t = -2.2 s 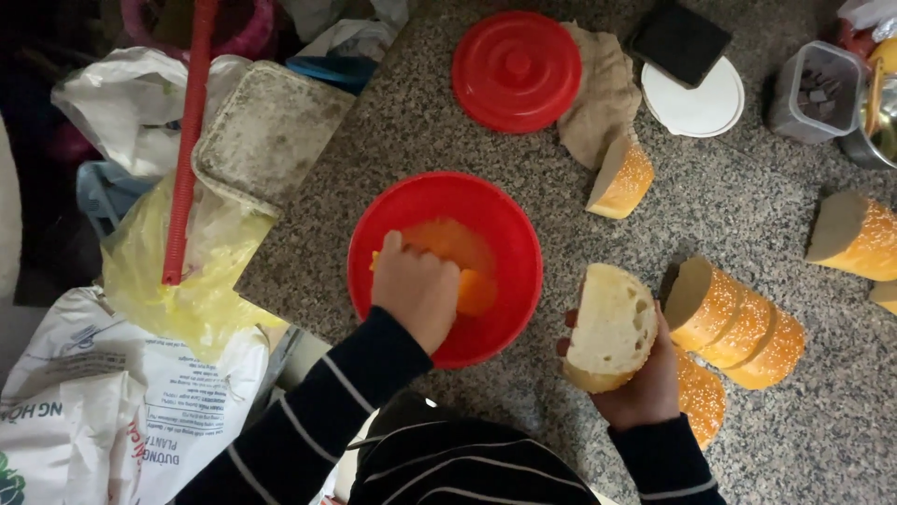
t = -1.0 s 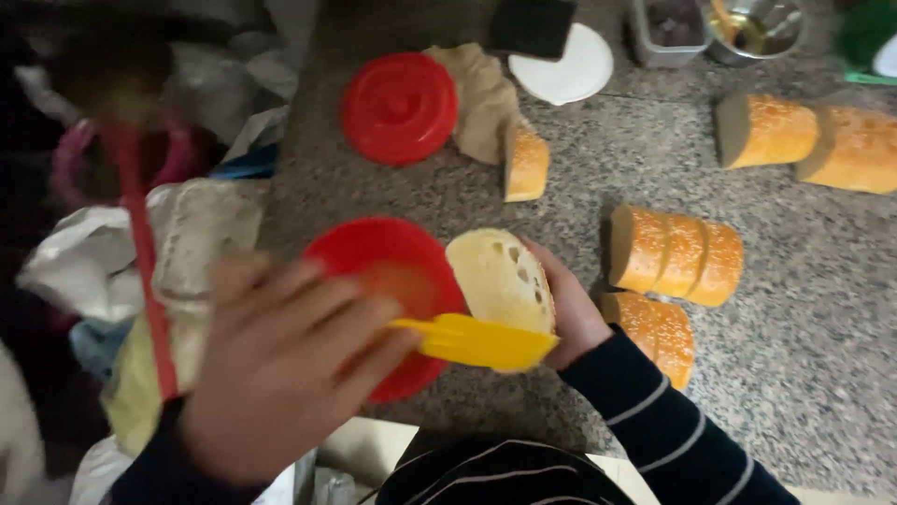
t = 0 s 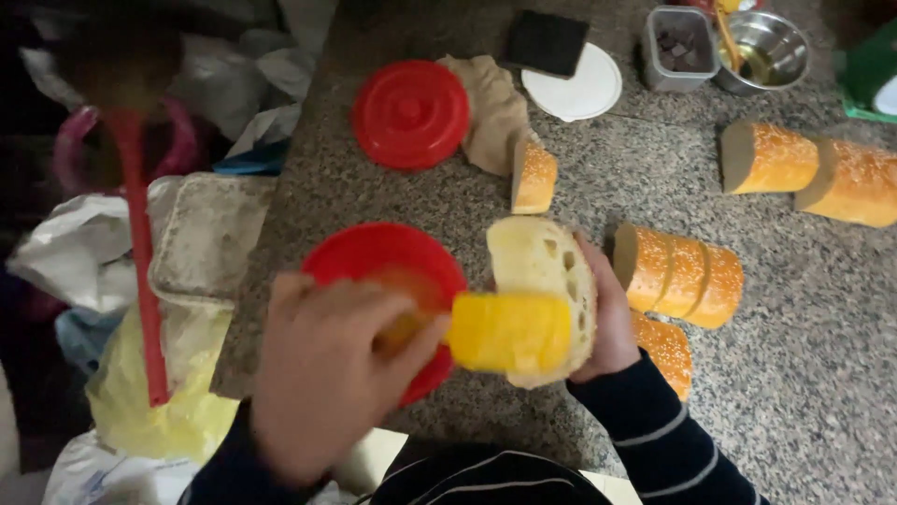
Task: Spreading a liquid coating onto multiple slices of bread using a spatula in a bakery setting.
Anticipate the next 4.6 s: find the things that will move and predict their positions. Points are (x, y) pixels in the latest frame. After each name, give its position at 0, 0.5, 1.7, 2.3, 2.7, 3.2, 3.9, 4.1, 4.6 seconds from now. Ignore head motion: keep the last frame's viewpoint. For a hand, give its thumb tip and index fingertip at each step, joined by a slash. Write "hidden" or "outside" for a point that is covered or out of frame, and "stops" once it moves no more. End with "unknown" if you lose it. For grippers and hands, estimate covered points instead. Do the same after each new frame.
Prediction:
yellow spatula: (491, 331) (439, 332) (390, 315) (326, 316) (405, 326) (424, 249) (397, 282) (441, 279) (366, 300)
sesame bread slice: (544, 285) (562, 286) (515, 282) (537, 324) (541, 328) (501, 300) (526, 308) (517, 332) (543, 313)
left hand: (434, 313)/(399, 320) (408, 328)/(376, 340) (368, 311)/(360, 323) (383, 331)/(386, 348) (377, 319)/(367, 334) (352, 248)/(355, 265) (365, 286)/(344, 303) (384, 268)/(355, 292) (337, 299)/(313, 328)
right hand: (585, 239)/(532, 234) (597, 232)/(538, 220) (490, 306)/(540, 241) (567, 272)/(532, 277) (564, 278)/(527, 283) (544, 234)/(495, 239) (567, 243)/(505, 241) (556, 248)/(500, 256) (576, 261)/(531, 265)

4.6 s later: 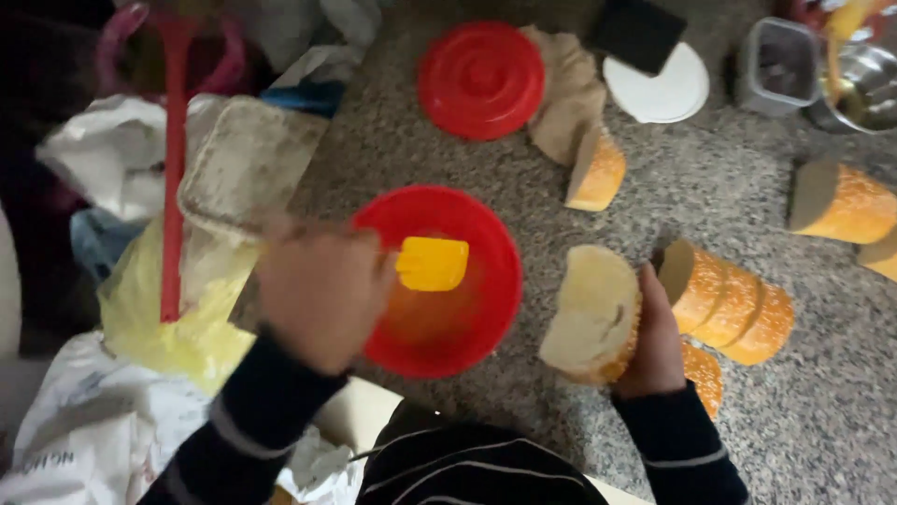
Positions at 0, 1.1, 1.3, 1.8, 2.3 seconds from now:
yellow spatula: (423, 264) (454, 295) (462, 280) (558, 297) (570, 247)
sesame bread slice: (593, 314) (582, 319) (592, 302) (609, 262) (562, 336)
left hand: (394, 257)/(365, 281) (427, 282)/(408, 309) (411, 275)/(402, 282) (491, 335)/(493, 302) (529, 220)/(476, 219)
right hand: (645, 269)/(588, 263) (634, 291)/(581, 277) (642, 270)/(590, 260) (638, 232)/(582, 225) (567, 250)/(513, 263)

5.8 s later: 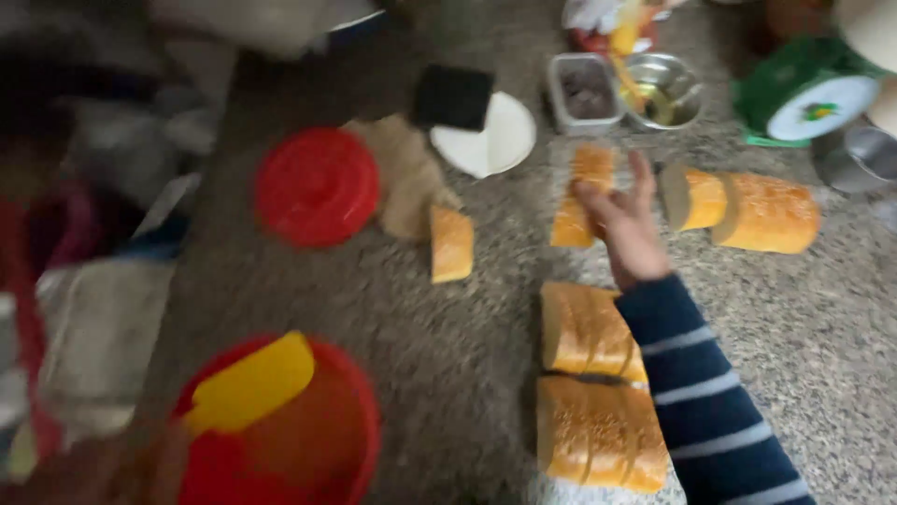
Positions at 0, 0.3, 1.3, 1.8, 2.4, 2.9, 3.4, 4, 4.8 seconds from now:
yellow spatula: (241, 391) (285, 436) (299, 465) (269, 481) (304, 471) (309, 503) (239, 437) (230, 463) (270, 476)
sesame bread slice: (582, 196) (461, 383) (399, 487) outside outside outside outside (409, 481) (385, 468)
left hand: (143, 424)/(113, 446) (251, 438)/(271, 440) (255, 464)/(246, 503) outside (242, 491)/(226, 497) (226, 502)/outside (189, 461)/(176, 478) (296, 459)/outside outside/(197, 491)
right hand: (580, 188)/(633, 163) (546, 315)/(492, 301) (477, 383)/(445, 369) (430, 372)/(376, 383) (460, 384)/(416, 361) (468, 385)/(417, 389) (486, 379)/(426, 373) (482, 390)/(449, 376) (480, 370)/(438, 353)

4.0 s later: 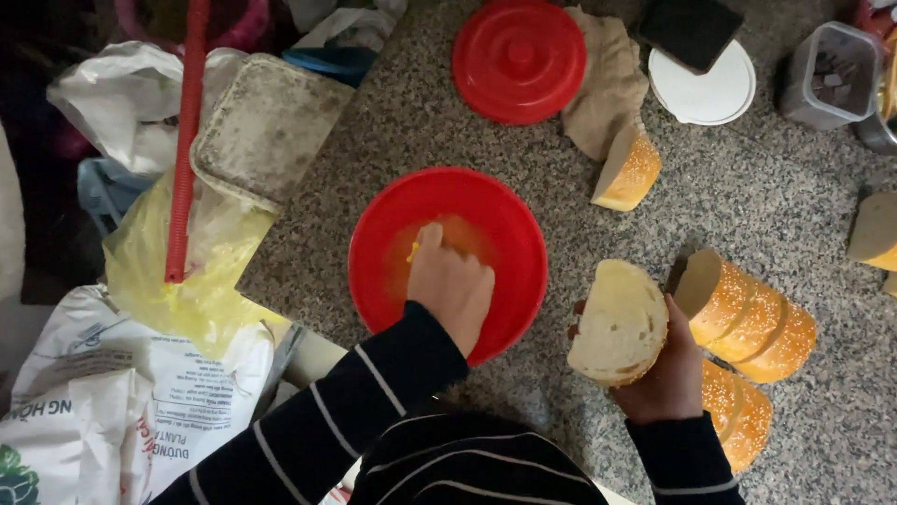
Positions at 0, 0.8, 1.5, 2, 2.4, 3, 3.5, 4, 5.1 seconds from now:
yellow spatula: (413, 252) (508, 262) (621, 342) (682, 229) (627, 338) (588, 304) (618, 282) (539, 319) (456, 264)
sesame bread slice: (618, 324) (617, 291) (589, 293) (594, 332) (643, 290) (659, 297) (655, 296) (676, 306) (573, 282)
left hand: (464, 277)/(461, 315) (457, 268)/(443, 245) (570, 287)/(535, 277) (652, 211)/(578, 210) (566, 298)/(531, 284) (530, 276)/(497, 273) (513, 305)/(535, 264) (497, 291)/(463, 301) (407, 258)/(381, 269)
right hand: (658, 294)/(611, 273) (681, 271)/(623, 246) (630, 246)/(563, 250) (633, 268)/(564, 257) (701, 250)/(644, 243) (722, 251)/(660, 227) (692, 259)/(624, 238) (750, 263)/(653, 232) (542, 295)/(608, 252)

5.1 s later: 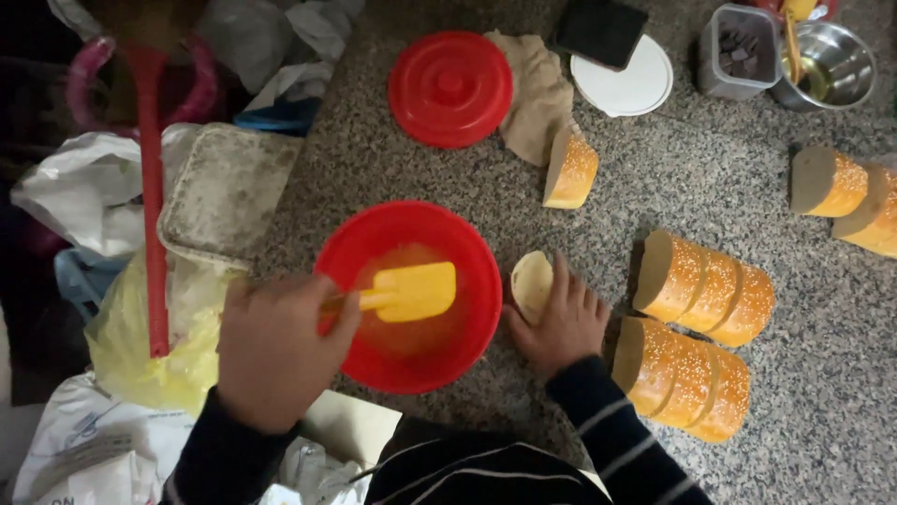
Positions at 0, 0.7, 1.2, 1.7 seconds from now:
yellow spatula: (404, 293) (364, 288) (434, 306) (444, 260)
sesame bread slice: (533, 286) (564, 319) (561, 323) (554, 294)
left hand: (355, 296)/(332, 311) (411, 320)/(410, 334) (407, 308)/(398, 324) (397, 280)/(378, 271)
right hand: (505, 304)/(560, 251) (594, 271)/(558, 271) (588, 277)/(547, 276) (604, 243)/(545, 237)

